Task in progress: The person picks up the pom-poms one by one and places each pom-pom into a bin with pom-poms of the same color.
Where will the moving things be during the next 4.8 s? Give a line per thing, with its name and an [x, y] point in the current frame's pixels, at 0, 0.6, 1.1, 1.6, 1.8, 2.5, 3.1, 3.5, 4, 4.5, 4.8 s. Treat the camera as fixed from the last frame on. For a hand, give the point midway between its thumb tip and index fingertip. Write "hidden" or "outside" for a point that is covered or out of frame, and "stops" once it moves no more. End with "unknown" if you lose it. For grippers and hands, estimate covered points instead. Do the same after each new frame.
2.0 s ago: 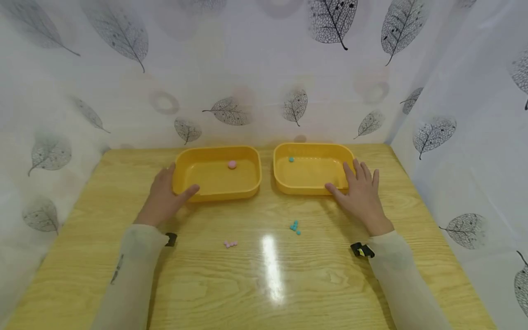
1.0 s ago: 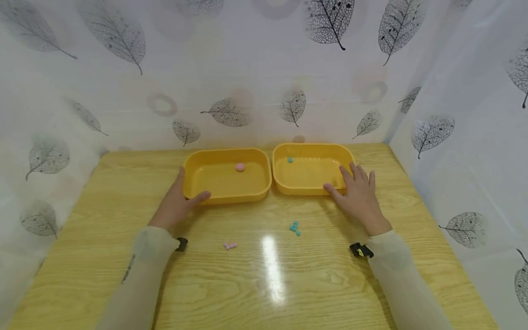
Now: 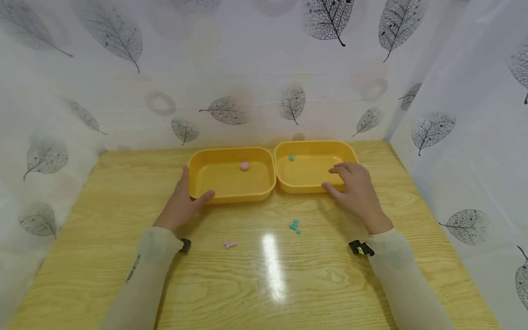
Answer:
small pink pom-pom: [235, 244] [235, 244] [235, 244] [236, 240] [236, 238] [237, 233] hidden hidden hidden hidden hidden
right hand: [327, 179] [254, 220] [235, 244] [229, 246] [230, 247] [238, 235] [241, 231] [244, 221] [257, 200] [262, 191] [265, 189]

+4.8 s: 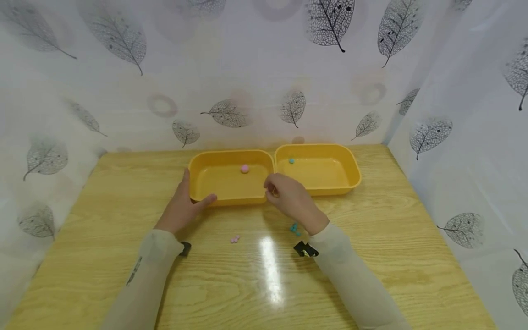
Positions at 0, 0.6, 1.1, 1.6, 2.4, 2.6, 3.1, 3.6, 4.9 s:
right hand: [265, 191] [266, 191] [266, 191] [267, 192] [267, 185] [265, 183] [253, 176] [249, 179] [249, 182]

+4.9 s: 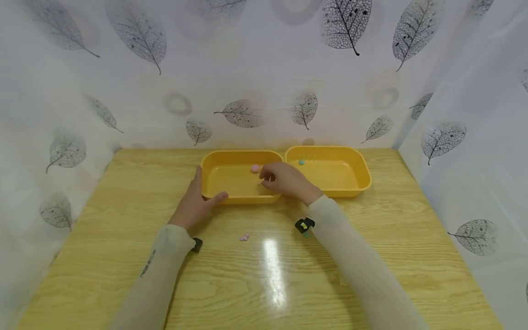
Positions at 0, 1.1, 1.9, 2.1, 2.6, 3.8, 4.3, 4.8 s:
right hand: [260, 182] [264, 201] [256, 214] [250, 224] [242, 239] [245, 240] [244, 240] [247, 236]

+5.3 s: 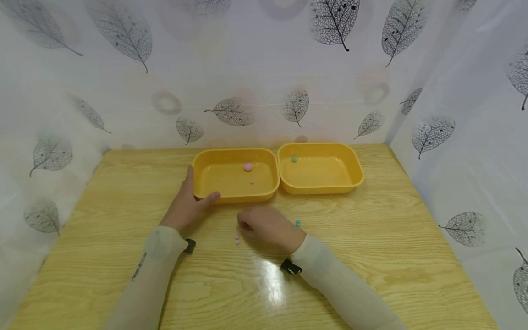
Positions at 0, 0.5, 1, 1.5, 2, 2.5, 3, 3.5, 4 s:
right hand: [244, 229] [247, 229] [247, 229] [247, 229] [245, 227] [247, 225] [249, 222] [250, 216] [251, 214]

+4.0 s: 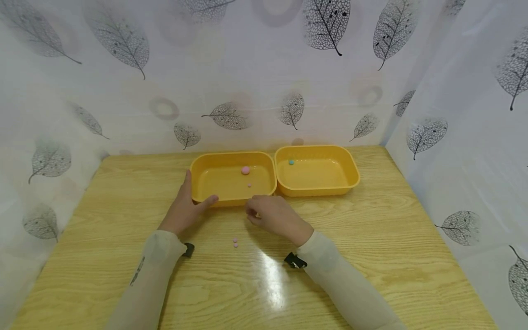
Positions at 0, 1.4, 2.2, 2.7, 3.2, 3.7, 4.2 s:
right hand: [249, 217] [249, 217] [250, 217] [250, 217] [251, 215] [254, 213] [251, 206]

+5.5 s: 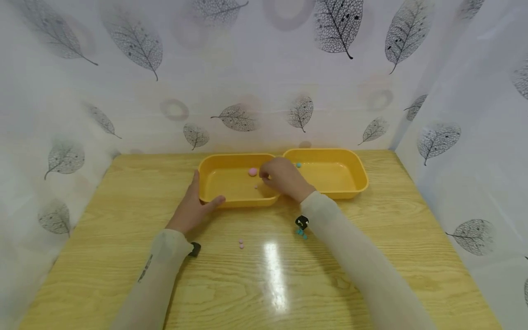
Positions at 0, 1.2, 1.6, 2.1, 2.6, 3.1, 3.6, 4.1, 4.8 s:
right hand: [262, 178] [260, 176] [259, 180] [267, 188] [277, 200] [269, 209] [255, 229] [241, 247] [245, 248]

